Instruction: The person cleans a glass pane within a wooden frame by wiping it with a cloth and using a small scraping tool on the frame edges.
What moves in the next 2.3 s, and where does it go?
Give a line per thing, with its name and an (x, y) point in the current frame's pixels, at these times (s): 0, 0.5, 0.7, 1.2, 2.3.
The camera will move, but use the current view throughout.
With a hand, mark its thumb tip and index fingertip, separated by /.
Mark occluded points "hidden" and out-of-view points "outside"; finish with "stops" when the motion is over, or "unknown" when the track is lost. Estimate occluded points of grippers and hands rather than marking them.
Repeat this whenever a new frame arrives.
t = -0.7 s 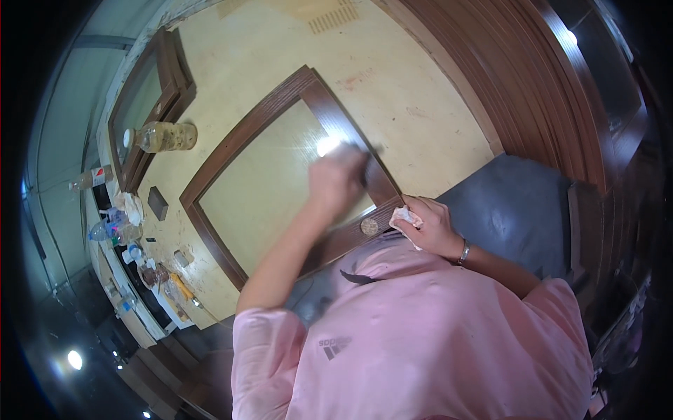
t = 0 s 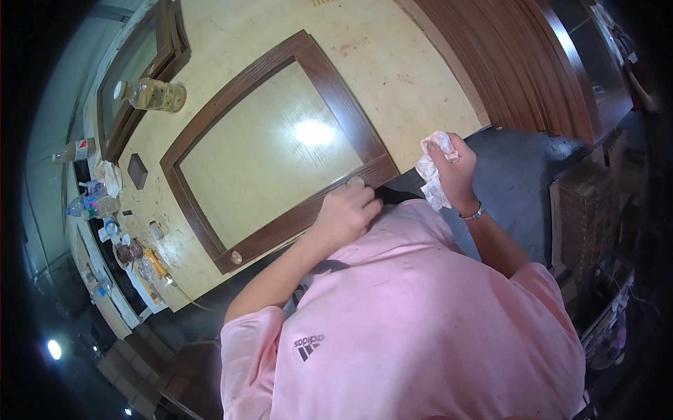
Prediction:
crumpled white cloth: (433, 166) (416, 193) (400, 198) (372, 201) (319, 188)
small flat metal scraper: hidden (327, 200) (293, 207) (242, 234) (198, 244)
left hand: (367, 207)/(374, 199) (319, 213)/(316, 214) (288, 221)/(285, 222) (241, 247)/(239, 251) (166, 226)/(160, 225)
right hand: (431, 145)/(432, 143) (409, 167)/(412, 164) (390, 176)/(394, 172) (357, 180)/(358, 176) (306, 174)/(314, 168)

